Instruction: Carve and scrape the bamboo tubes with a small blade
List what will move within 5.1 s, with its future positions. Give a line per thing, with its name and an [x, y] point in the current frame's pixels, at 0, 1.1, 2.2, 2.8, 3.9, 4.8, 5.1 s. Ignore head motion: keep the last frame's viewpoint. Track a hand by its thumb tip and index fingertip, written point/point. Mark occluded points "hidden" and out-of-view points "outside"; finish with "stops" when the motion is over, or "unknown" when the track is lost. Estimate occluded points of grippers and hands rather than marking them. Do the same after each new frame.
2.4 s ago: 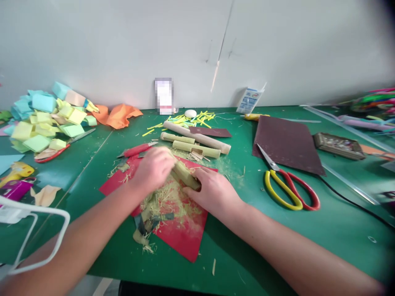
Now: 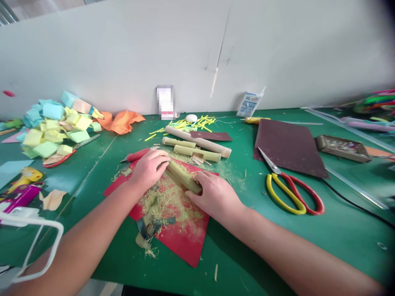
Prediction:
notched green bamboo tube: [182, 176] [186, 177] [187, 180] [189, 181] [182, 176] [185, 176] [185, 177]
left hand: [168, 161]/[172, 160] [177, 172]/[182, 171] [179, 174]/[185, 172] [177, 173]/[184, 171] [172, 166]/[178, 163] [179, 172]/[183, 172] [178, 173]/[183, 174]

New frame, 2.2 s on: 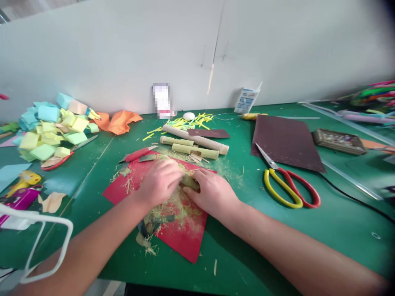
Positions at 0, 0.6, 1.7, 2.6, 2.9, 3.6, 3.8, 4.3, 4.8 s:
left hand: [177, 173]/[183, 170] [175, 172]/[182, 170] [170, 164]/[176, 161] [177, 170]/[181, 171] [176, 172]/[181, 172] [173, 165]/[176, 168] [174, 169]/[179, 169] [180, 174]/[184, 174] [178, 172]/[183, 172]

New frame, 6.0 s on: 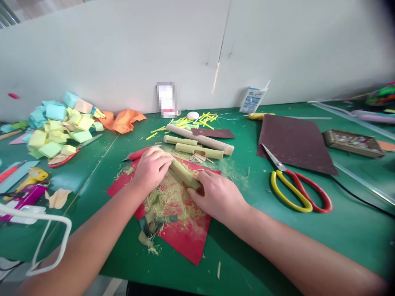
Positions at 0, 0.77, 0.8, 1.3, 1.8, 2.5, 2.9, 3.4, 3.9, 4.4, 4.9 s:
notched green bamboo tube: [183, 173] [190, 178] [188, 179] [181, 173] [176, 166] [188, 178] [178, 171] [181, 170] [182, 172] [172, 163] [183, 171]
left hand: [170, 161]/[174, 160] [183, 178]/[188, 178] [181, 176]/[186, 176] [171, 162]/[175, 161] [186, 182]/[193, 182] [183, 179]/[191, 178] [160, 159]/[164, 159] [163, 156]/[167, 153] [176, 164]/[179, 164] [184, 173]/[188, 174] [177, 165]/[181, 166]

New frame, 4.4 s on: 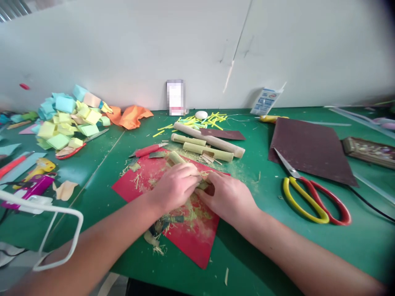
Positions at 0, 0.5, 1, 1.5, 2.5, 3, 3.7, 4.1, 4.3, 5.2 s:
notched green bamboo tube: [180, 161] [191, 170] [181, 162] [189, 171] [190, 172] [183, 164] [197, 177] [185, 171] stops
left hand: [192, 173]/[196, 173] [186, 164]/[190, 165] [192, 175]/[198, 176] [183, 161]/[187, 161] [181, 160]/[185, 161] [195, 179]/[201, 179] [189, 171]/[195, 174] [169, 153]/[173, 153] [170, 152]/[173, 151] [167, 150]/[170, 150]
right hand: [202, 187]/[210, 188] [200, 187]/[210, 188] [202, 188]/[210, 189] [200, 189]/[210, 188] [201, 189]/[210, 188] [203, 188]/[209, 187] [200, 190]/[209, 189] [191, 196]/[200, 190] [194, 192]/[199, 188] [197, 192]/[197, 186]

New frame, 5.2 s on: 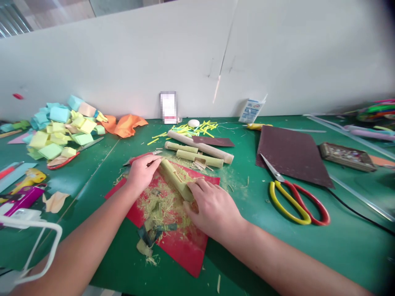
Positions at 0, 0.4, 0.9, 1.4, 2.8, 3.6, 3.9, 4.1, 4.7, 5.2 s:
notched green bamboo tube: [177, 178] [181, 176] [182, 177] [183, 177] [184, 177] [184, 177] [184, 177] [179, 178] [185, 180] [180, 159]
left hand: [161, 159]/[164, 158] [161, 160]/[164, 159] [163, 163]/[168, 161] [167, 167]/[172, 166] [165, 164]/[169, 162] [164, 164]/[167, 162] [163, 163]/[166, 162] [161, 160]/[164, 161] stops
right hand: [189, 199]/[190, 193] [198, 192]/[196, 181] [198, 191]/[198, 184] [196, 189]/[199, 188] unknown

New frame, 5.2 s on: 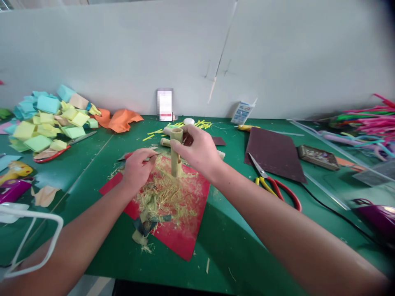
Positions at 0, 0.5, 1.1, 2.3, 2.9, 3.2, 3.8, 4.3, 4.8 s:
notched green bamboo tube: [177, 154] [176, 158] [175, 158] [178, 180] [183, 175] [184, 176] [182, 174] [181, 175] [182, 179]
left hand: [156, 156]/[159, 156] [157, 156]/[160, 156] [157, 156]/[159, 156] [172, 175]/[179, 175] [171, 175]/[177, 173] [175, 180]/[181, 177] [177, 182]/[180, 172] [175, 178]/[174, 175] [177, 183]/[174, 181]
right hand: [174, 143]/[176, 140] [173, 149]/[176, 145] [174, 150]/[179, 149] [184, 167]/[188, 161] [182, 197]/[184, 183] [184, 199]/[183, 179] [180, 198]/[181, 179] [181, 199]/[180, 181] [186, 201]/[181, 185]

